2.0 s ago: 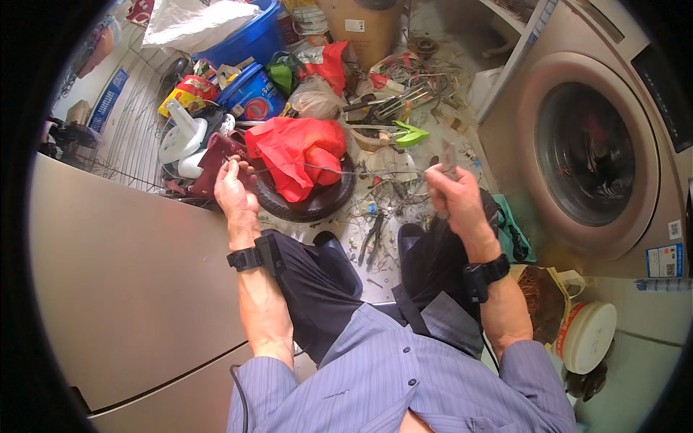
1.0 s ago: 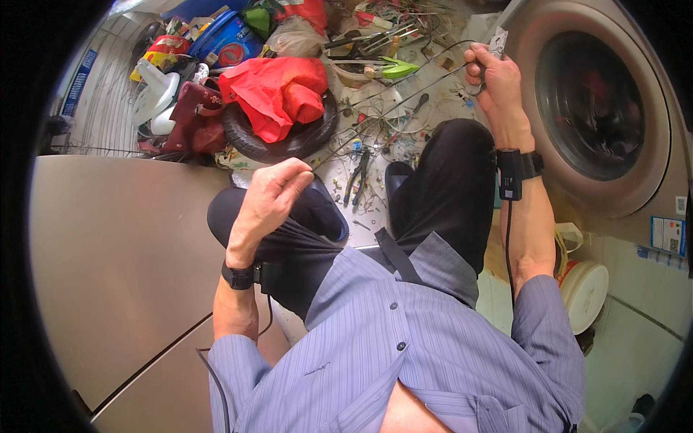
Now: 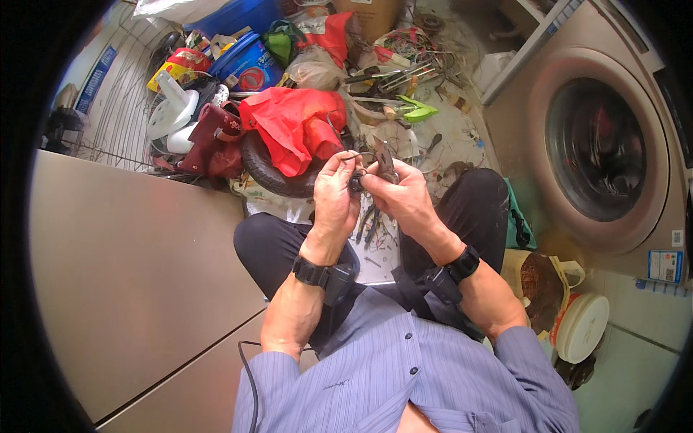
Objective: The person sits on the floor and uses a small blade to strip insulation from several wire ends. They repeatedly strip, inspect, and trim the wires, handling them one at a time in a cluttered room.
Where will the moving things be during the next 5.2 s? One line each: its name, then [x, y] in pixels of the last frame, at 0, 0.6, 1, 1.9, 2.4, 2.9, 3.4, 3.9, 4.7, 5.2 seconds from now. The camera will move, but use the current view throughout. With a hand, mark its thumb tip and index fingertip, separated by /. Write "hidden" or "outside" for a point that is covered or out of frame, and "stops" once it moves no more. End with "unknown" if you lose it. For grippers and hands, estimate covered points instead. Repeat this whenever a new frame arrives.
metal utility knife: [386, 165] [473, 146] [454, 160] [431, 151] [433, 156] [419, 183] [468, 149] [432, 167] [441, 165] [466, 144]
thin black insulated wire: [356, 178] [351, 150] [359, 156] [394, 169] [401, 185] [402, 191] [422, 167] [409, 174] [414, 176] [429, 179]
left hand: [343, 156]/[351, 154] [301, 150]/[312, 149] [311, 148]/[322, 149] [389, 177]/[389, 166] [397, 192]/[398, 195] [397, 190]/[398, 192] [392, 182]/[394, 188] [404, 179]/[404, 170] [406, 188]/[407, 174] [410, 238]/[403, 232]
right hand: [367, 177]/[369, 173] [451, 140]/[449, 142] [428, 160]/[428, 152] [410, 163]/[405, 161] [409, 171]/[407, 171] [419, 188]/[415, 179] [445, 158]/[445, 160] [414, 177]/[414, 176] [427, 167]/[429, 168] [448, 148]/[447, 151]

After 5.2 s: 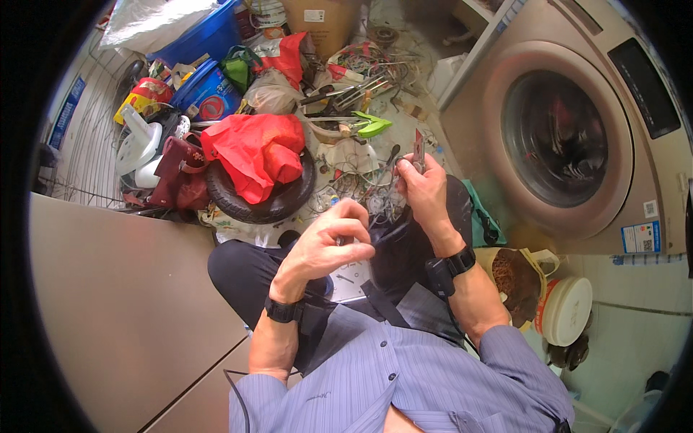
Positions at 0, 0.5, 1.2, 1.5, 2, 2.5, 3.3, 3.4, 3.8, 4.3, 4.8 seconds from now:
metal utility knife: [419, 154] [419, 152] [413, 173] [403, 191] [507, 159] [370, 198] [376, 169] [390, 166] [421, 147] [392, 183] [437, 158]
thin black insulated wire: [384, 193] [371, 191] [366, 189] [360, 195] [397, 182] [346, 197] [350, 191] [355, 183] [362, 176] [368, 192] [408, 195]
left hand: [371, 253]/[364, 248] [338, 201]/[344, 195] [333, 189]/[330, 192] [310, 180]/[308, 181] [304, 185]/[304, 196] [330, 182]/[338, 197] [320, 176]/[344, 174] [325, 177]/[351, 181] [309, 194]/[318, 207] [363, 195]/[366, 205] [411, 221]/[409, 233]
right hand: [402, 160]/[401, 162] [399, 155]/[398, 157] [393, 192]/[392, 185] [402, 217]/[404, 217] [488, 167]/[488, 171] [361, 207]/[362, 207] [367, 185]/[364, 185] [373, 178]/[369, 179] [405, 163]/[403, 161] [381, 182]/[375, 193] [423, 151]/[419, 155]

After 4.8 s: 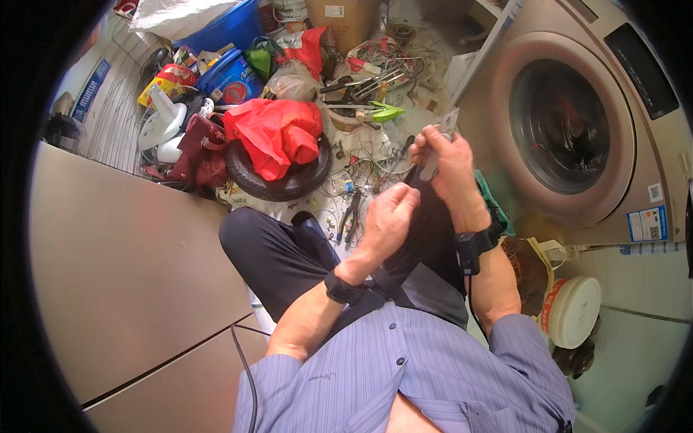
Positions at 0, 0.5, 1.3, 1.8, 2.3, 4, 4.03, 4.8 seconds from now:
metal utility knife: [442, 135] [478, 109] [432, 116] [459, 111] [465, 103] [503, 83] [496, 85] [412, 190]
thin black insulated wire: [414, 169] [432, 174] [400, 146] [422, 160] [414, 173] [432, 158] [431, 152] [403, 196]
left hand: [416, 193]/[414, 206] [399, 236]/[390, 241] [396, 160]/[389, 151] [402, 206]/[397, 209] [378, 246]/[372, 251] [376, 230]/[378, 242] [379, 222]/[382, 234] [396, 197]/[402, 212]
right hand: [428, 128]/[425, 132] [463, 103]/[460, 108] [414, 113]/[410, 121] [442, 107]/[439, 111] [451, 98]/[449, 102] [489, 83]/[490, 94] [487, 83]/[491, 96] [415, 199]/[420, 186]

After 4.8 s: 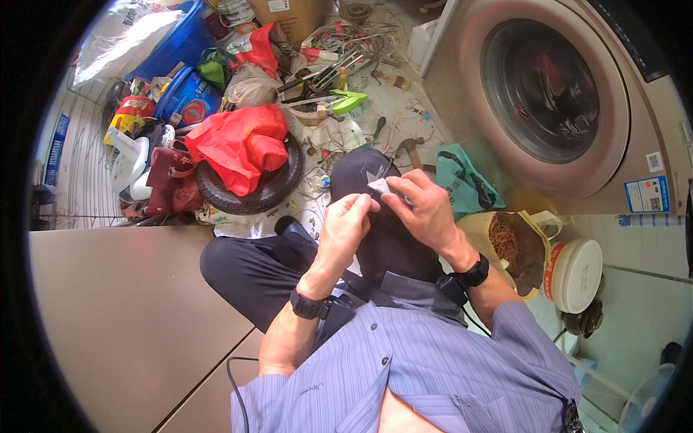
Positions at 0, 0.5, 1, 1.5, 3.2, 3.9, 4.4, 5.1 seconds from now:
metal utility knife: [383, 187] [383, 190] [382, 191] [382, 192] [383, 195] [431, 186] [400, 192] [409, 191]
left hand: [368, 198]/[376, 212] [372, 204]/[376, 209] [370, 207]/[372, 210] [367, 211]/[369, 214] [364, 223]/[365, 230] [368, 223]/[369, 230] [374, 215]/[379, 219] [376, 209]/[378, 207]
right hand: [387, 197]/[392, 182] [389, 202]/[390, 182] [388, 205]/[389, 181] [388, 205]/[389, 182] [390, 209]/[391, 187] [410, 197]/[407, 183] [389, 198]/[388, 189] [389, 202]/[388, 195]

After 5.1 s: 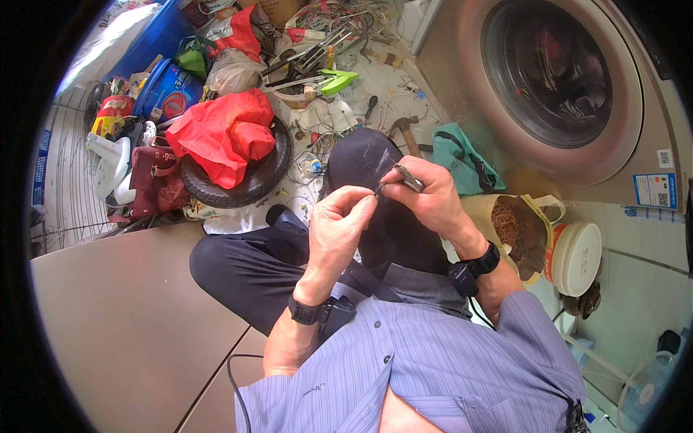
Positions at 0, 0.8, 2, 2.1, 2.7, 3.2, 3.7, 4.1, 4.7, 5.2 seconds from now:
metal utility knife: [409, 179] [411, 185] [403, 195] [404, 196] [420, 183] [409, 197] [408, 198] [404, 191] [404, 199] [406, 200]
thin black insulated wire: [379, 189] [389, 192] [389, 180] [390, 180] [397, 181] [392, 189] [388, 167] [380, 172] [381, 168] [370, 170]
left hand: [374, 199]/[376, 196] [384, 213]/[383, 210] [380, 211]/[380, 210] [380, 213]/[381, 212] [383, 198]/[385, 193] [384, 202]/[382, 199] [386, 207]/[386, 211] [378, 206]/[378, 209] [386, 207]/[386, 207] [382, 211]/[385, 211]
right hand: [388, 190]/[387, 183] [394, 202]/[394, 199] [396, 205]/[396, 200] [396, 206]/[397, 200] [404, 199]/[407, 196] [397, 205]/[398, 200] stops

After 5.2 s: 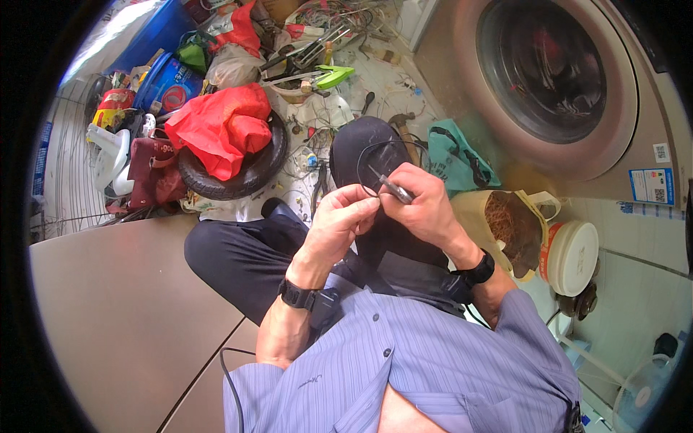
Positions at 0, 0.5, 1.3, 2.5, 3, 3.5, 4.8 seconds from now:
metal utility knife: [396, 191] [397, 191] [414, 168] [423, 165] [404, 177] [434, 164] [449, 157]
thin black insulated wire: [362, 160] [374, 161] [384, 165] [387, 170] [386, 178] [387, 156] [389, 166]
left hand: [373, 201]/[376, 201] [382, 201]/[382, 204] [373, 203]/[374, 202] [374, 204]/[377, 202] [380, 195]/[386, 196] [363, 198]/[371, 200] [328, 181]/[333, 189]
right hand: [387, 196]/[387, 190] [390, 199]/[389, 193] [397, 182]/[396, 183] [408, 174]/[409, 171] [395, 183]/[396, 174] [418, 167]/[426, 159] [434, 160]/[440, 142]

